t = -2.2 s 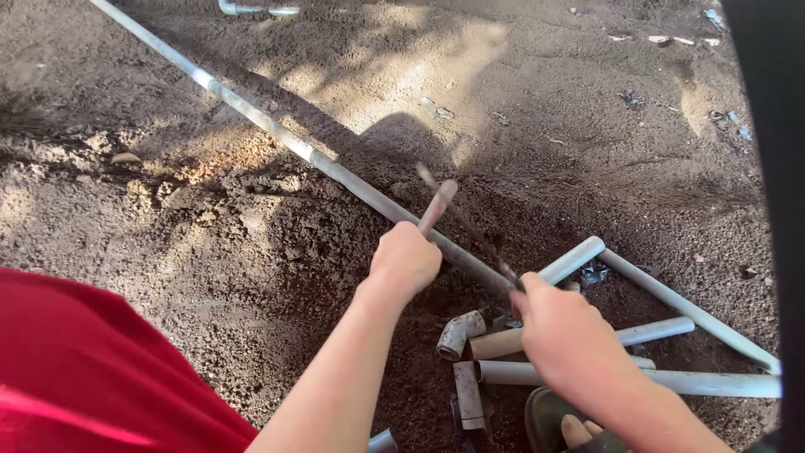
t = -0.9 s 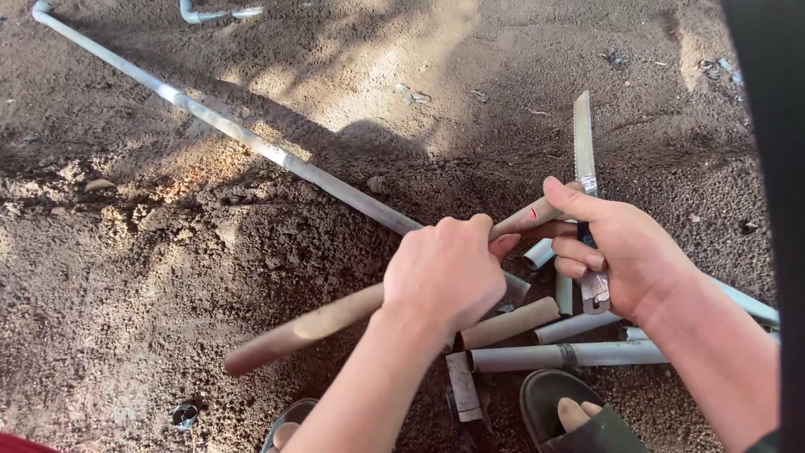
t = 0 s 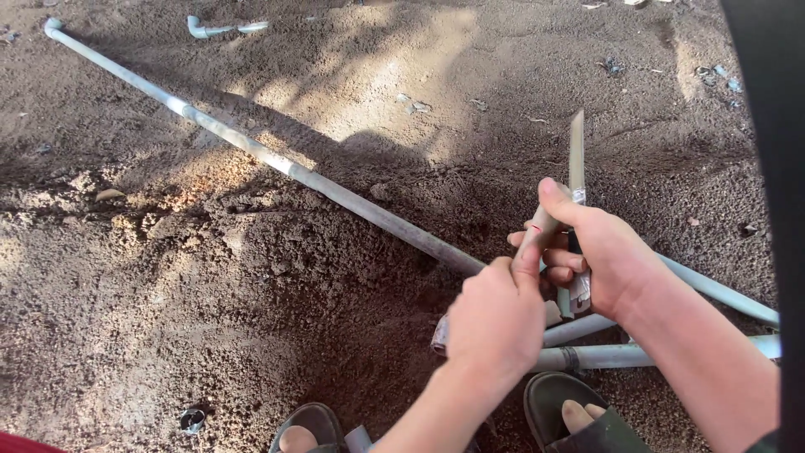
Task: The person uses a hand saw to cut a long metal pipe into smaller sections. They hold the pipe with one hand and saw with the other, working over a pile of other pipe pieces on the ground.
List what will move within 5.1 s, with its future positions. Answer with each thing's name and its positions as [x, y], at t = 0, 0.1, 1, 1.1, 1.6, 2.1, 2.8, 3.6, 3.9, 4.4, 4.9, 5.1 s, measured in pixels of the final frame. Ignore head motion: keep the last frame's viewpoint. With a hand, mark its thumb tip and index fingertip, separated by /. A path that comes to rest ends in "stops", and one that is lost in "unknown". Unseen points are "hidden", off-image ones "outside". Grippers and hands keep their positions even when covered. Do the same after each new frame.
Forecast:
brown pipe with a red cut mark: [503, 315] [513, 321] [487, 320] [488, 321] [406, 310] [408, 334] [470, 310] [416, 304] [397, 298] [337, 295] [335, 311] [338, 335]
hand saw with a black taped grip: [579, 210] [572, 211] [560, 207] [558, 208] [587, 199] [585, 202] [586, 160] [550, 220] [502, 212] [458, 278] [474, 288] [479, 286]
left hand: [530, 248]/[524, 299] [531, 244]/[552, 295] [526, 224]/[556, 255] [526, 228]/[541, 265] [532, 261]/[503, 267] [536, 261]/[502, 284] [532, 241]/[536, 255] [422, 184]/[456, 216] [406, 159]/[451, 203] [383, 182]/[389, 240] [392, 239]/[417, 257] [425, 267]/[429, 302]
right hand: [553, 184]/[536, 225] [543, 192]/[528, 240] [540, 193]/[513, 231] [540, 196]/[510, 235] [551, 207]/[557, 237] [554, 218]/[549, 225] [567, 165]/[540, 197] [548, 227]/[517, 238] [504, 234]/[481, 237] [482, 331]/[481, 305] [495, 322]/[489, 327] [500, 318]/[493, 322]

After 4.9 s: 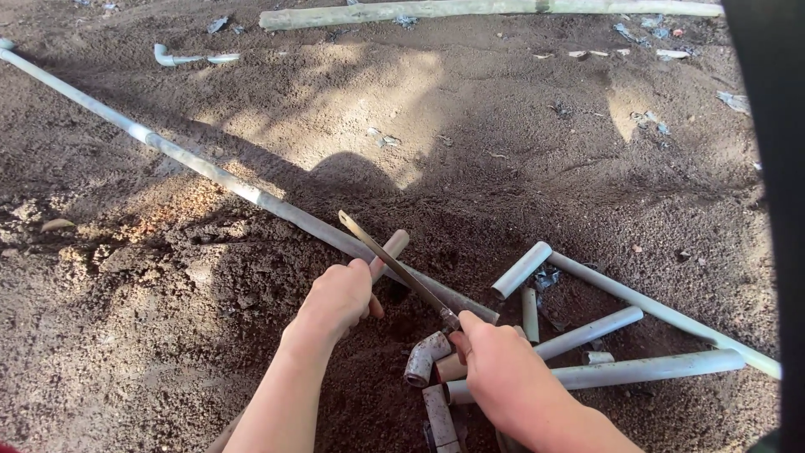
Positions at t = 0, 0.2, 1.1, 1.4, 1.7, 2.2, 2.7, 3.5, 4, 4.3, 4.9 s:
brown pipe with a red cut mark: [308, 342] [312, 367] [325, 366] [340, 386] [303, 405] [303, 416] [308, 396] [324, 403] [335, 403] [333, 404] [326, 398]
hand saw with a black taped grip: [447, 315] [450, 313] [482, 367] [504, 369] [482, 392] [443, 395] [454, 401] [489, 406] [487, 411] [488, 409] [470, 397]
left hand: [367, 268]/[391, 285] [399, 295]/[403, 329] [374, 296]/[385, 336] [406, 291]/[413, 337] [382, 362]/[379, 359] [373, 367]/[358, 354] [383, 358]/[371, 346] [401, 357]/[390, 346] [409, 369]/[399, 365] [399, 362]/[397, 367] [401, 361]/[399, 366]
right hand: [467, 348]/[461, 353] [472, 344]/[464, 348] [504, 403]/[525, 410] [520, 399]/[540, 406] [500, 419]/[508, 423] [465, 434]/[470, 418] [470, 436]/[485, 428] [502, 438]/[521, 439] [503, 443]/[522, 440] [503, 439]/[519, 445] [487, 422]/[492, 427]

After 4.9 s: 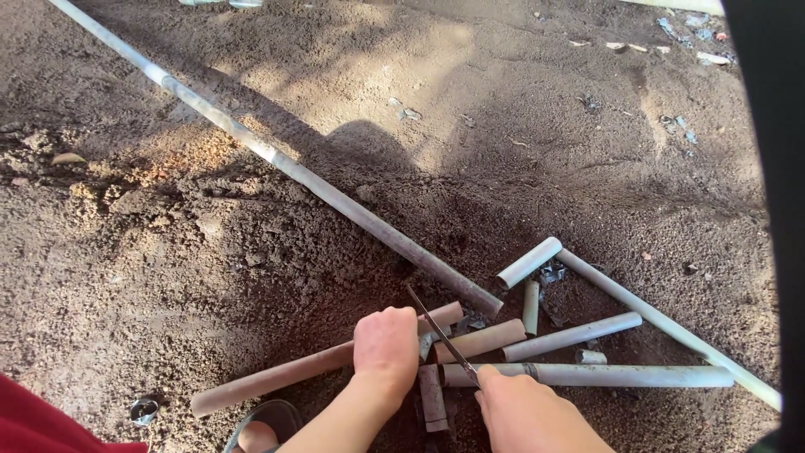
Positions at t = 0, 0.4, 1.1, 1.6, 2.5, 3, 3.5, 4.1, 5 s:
brown pipe with a red cut mark: [330, 359] [330, 373] [322, 377] [385, 304] [424, 346] [413, 346] [440, 373] [430, 373] [424, 376]
hand saw with a black taped grip: [473, 375] [457, 355] [489, 354] [564, 286] [597, 300] [587, 304] [586, 269] [594, 274] [589, 283]
left hand: [407, 332]/[403, 337] [405, 336]/[403, 341] [406, 336]/[403, 329] [468, 295]/[474, 279] [535, 316]/[500, 329] [522, 320]/[481, 334] [530, 303]/[520, 346] [548, 324]/[520, 312] [534, 326]/[513, 344]
right hand: [488, 400]/[490, 405] [467, 372]/[475, 380] [497, 388]/[499, 391] [547, 272]/[536, 288] [612, 251]/[579, 277] [578, 272]/[552, 289] [582, 261]/[544, 264] [590, 253]/[549, 262] [559, 281]/[537, 290]

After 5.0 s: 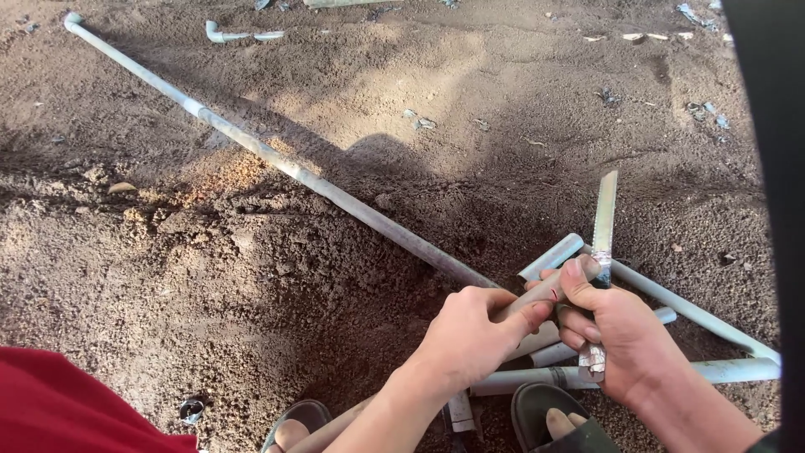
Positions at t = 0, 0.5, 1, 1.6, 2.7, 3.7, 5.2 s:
brown pipe with a red cut mark: [440, 369] [461, 384] [496, 378] [488, 382] [482, 381] [454, 357] [397, 332]
hand saw with a black taped grip: [600, 271] [613, 278] [600, 256] [586, 263] [583, 275] [579, 267] [581, 267]
left hand: [541, 314]/[524, 334] [553, 318]/[534, 352] [530, 276]/[553, 338] [518, 288]/[545, 323] [515, 301]/[510, 305] [473, 255]/[506, 272] [482, 287]/[472, 281]
right hand: [570, 270]/[549, 281] [575, 266]/[568, 268] [555, 263]/[560, 290] [554, 268]/[543, 291] [544, 297]/[545, 301] [562, 275]/[526, 294] [538, 289]/[532, 280]

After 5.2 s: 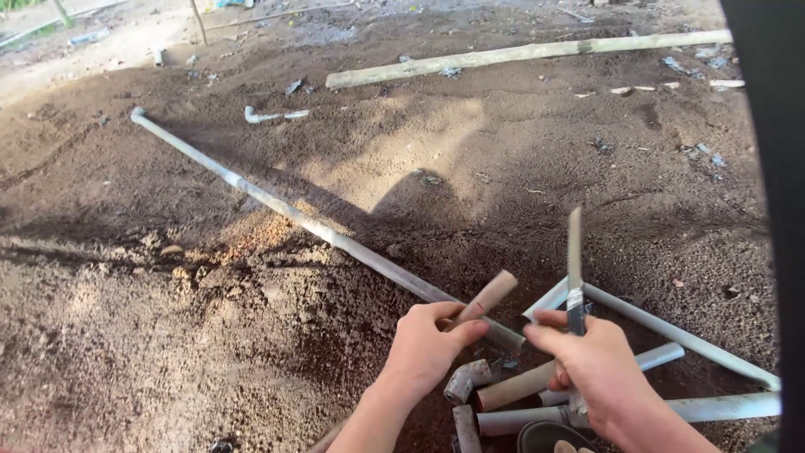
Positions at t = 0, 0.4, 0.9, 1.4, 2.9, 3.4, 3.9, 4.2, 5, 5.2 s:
brown pipe with a red cut mark: [402, 377] [436, 367] [502, 316] [526, 320] [488, 294] [489, 327] [503, 327] [517, 329] [483, 367] [477, 367]
hand saw with a black taped grip: [575, 308] [543, 326] [555, 320] [583, 367] [609, 363] [628, 378] [660, 433] outside [647, 425] [633, 429]
left hand: [481, 331]/[472, 325] [498, 306]/[487, 296] [516, 224]/[522, 235] [573, 217]/[580, 243] [584, 275]/[563, 302] [590, 311]/[568, 331] [573, 292]/[563, 317] [621, 273]/[577, 330] [572, 355]/[560, 366] [561, 361]/[550, 364]
right hand: [535, 331]/[531, 323] [511, 359]/[527, 342] [560, 319]/[530, 346] [561, 385]/[555, 398] [603, 363]/[590, 371] [622, 380]/[604, 386] [653, 435]/[644, 446] outside [645, 442]/[639, 445] outside/[645, 452]

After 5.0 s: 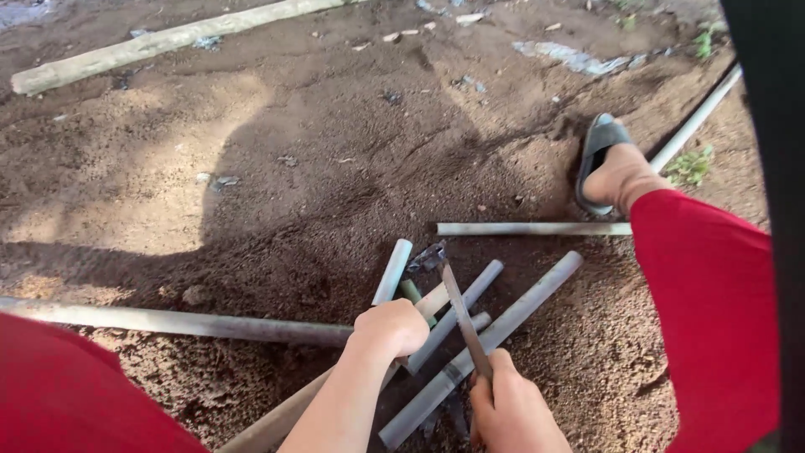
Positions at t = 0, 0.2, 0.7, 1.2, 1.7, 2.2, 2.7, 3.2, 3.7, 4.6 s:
brown pipe with a red cut mark: [327, 384] [319, 388] [314, 383] [301, 337] [344, 311] [346, 302] [341, 257] [350, 235] [262, 181] [382, 192]
hand saw with a black taped grip: [483, 365] [475, 373] [460, 360] [460, 360] [468, 349] [470, 348] [473, 337] [474, 351] [483, 340] [480, 343]
left hand: [408, 329]/[404, 342] [400, 340]/[394, 345] [407, 340]/[406, 348] [401, 321]/[387, 321] [370, 285]/[375, 289] [418, 302]/[420, 300] [407, 271]/[391, 267] [417, 284]/[405, 270] [363, 227]/[353, 218] [399, 277]/[391, 253]
right hand: [484, 383]/[482, 386] [482, 404]/[489, 389] [487, 407]/[481, 395] [493, 412]/[480, 392] [497, 395]/[487, 384] [493, 396]/[485, 377] [488, 377]/[486, 369] [476, 362]/[467, 375] [469, 349]/[447, 332] [473, 336]/[455, 337]

